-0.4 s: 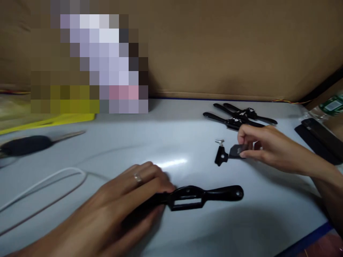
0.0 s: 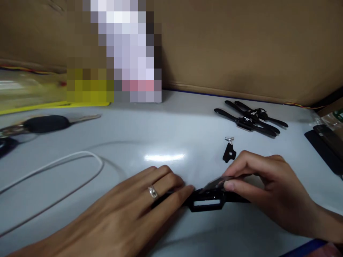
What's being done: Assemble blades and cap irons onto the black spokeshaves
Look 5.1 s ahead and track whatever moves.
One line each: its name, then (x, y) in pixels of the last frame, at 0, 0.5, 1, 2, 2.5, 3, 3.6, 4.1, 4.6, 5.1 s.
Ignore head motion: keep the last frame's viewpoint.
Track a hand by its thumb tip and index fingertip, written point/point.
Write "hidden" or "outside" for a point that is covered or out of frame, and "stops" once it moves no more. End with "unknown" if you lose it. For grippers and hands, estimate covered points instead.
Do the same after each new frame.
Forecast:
grey slotted steel blade: (215, 185) (206, 193) (207, 195) hidden hidden (209, 195) (203, 189) (209, 188) stops
black cap iron: (229, 153) (229, 153) (229, 153) (229, 153) (238, 159) (228, 171) (206, 200) (208, 200) stops
left hand: (167, 199)/(195, 191) (155, 211)/(194, 197) (168, 199)/(191, 202) unknown
right hand: (221, 181)/(226, 188) (210, 185)/(216, 195) (212, 181)/(214, 199) (237, 144)/(221, 143) (232, 159)/(239, 162) (231, 166)/(233, 169) (216, 188)/(208, 206) (239, 143)/(229, 148) (227, 143)/(227, 146) (237, 136)/(227, 137)

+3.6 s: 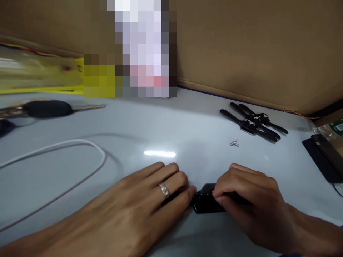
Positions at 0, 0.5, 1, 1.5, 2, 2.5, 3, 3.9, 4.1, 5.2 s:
silver wing screw: (234, 143) (234, 143) (234, 144) (232, 147) (238, 146) (219, 185) (213, 192) (210, 191) stops
left hand: (185, 202)/(187, 208) (173, 199)/(189, 196) unknown
right hand: (219, 188)/(212, 205) (243, 145)/(233, 150) (228, 145)/(229, 147) (240, 138)/(229, 139) (235, 147)/(231, 152) (215, 178)/(211, 193) (209, 185)/(203, 198) (212, 180)/(206, 197) (213, 182)/(204, 198) (219, 177)/(218, 199)

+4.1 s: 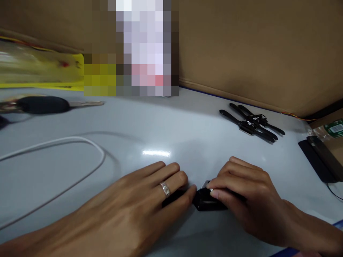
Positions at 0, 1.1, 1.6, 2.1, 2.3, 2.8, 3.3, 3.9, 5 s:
left hand: (186, 196)/(195, 198) (179, 220)/(187, 209) (164, 195)/(194, 203) (164, 199)/(193, 202) (161, 195)/(195, 201) (162, 194)/(194, 201) (163, 193)/(190, 203) (169, 196)/(198, 190) (166, 197)/(193, 191)
right hand: (213, 181)/(204, 197) (219, 176)/(218, 198) (236, 187)/(207, 191) (225, 193)/(202, 195) (230, 194)/(207, 193) (227, 194)/(203, 190) (220, 196)/(226, 217) (228, 187)/(224, 204) (234, 190)/(232, 209)

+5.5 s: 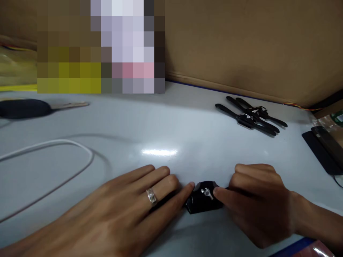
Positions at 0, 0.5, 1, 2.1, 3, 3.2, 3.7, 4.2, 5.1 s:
right hand: (227, 195)/(224, 209) (227, 193)/(219, 211) (227, 192)/(229, 218) (228, 192)/(208, 197) (228, 190)/(201, 191) (222, 188)/(208, 192) (218, 201)/(201, 203) (222, 191)/(202, 190) (225, 194)/(202, 189)

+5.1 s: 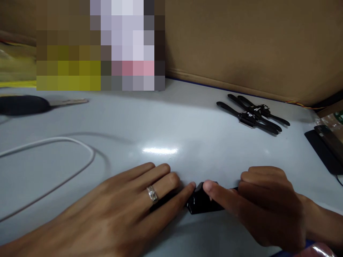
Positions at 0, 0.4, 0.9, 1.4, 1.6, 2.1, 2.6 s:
silver wing screw: (210, 195) (211, 188) (209, 191) (208, 190) (207, 190) (203, 187) (201, 188)
left hand: (159, 198)/(194, 190) (158, 199)/(197, 189) (160, 199)/(196, 189) (158, 199)/(195, 188) (163, 200)/(196, 188) (163, 196)/(198, 174) (183, 202)/(202, 176)
right hand: (227, 193)/(203, 188) (224, 192)/(202, 193) (230, 189)/(212, 197) (222, 189)/(205, 188) (225, 185)/(213, 192) (233, 191)/(207, 187) (227, 188)/(203, 183)

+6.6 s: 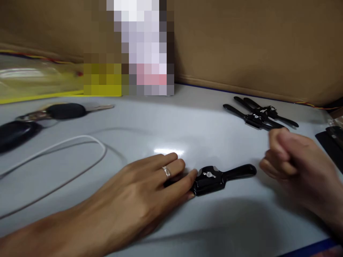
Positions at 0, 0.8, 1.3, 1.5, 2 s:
black spokeshave body: (209, 182) (211, 194) (211, 195) stops
grey slotted steel blade: (204, 171) (205, 177) (205, 181) stops
black cap iron: (209, 178) (209, 189) (211, 191) stops
silver wing screw: (209, 174) (212, 184) (214, 187) stops
left hand: (188, 183)/(198, 180) (196, 188)/(199, 185) unknown
right hand: (257, 141)/(251, 167) (226, 180)/(211, 188) (228, 183)/(213, 188) (229, 189)/(216, 197) (227, 181)/(214, 194)

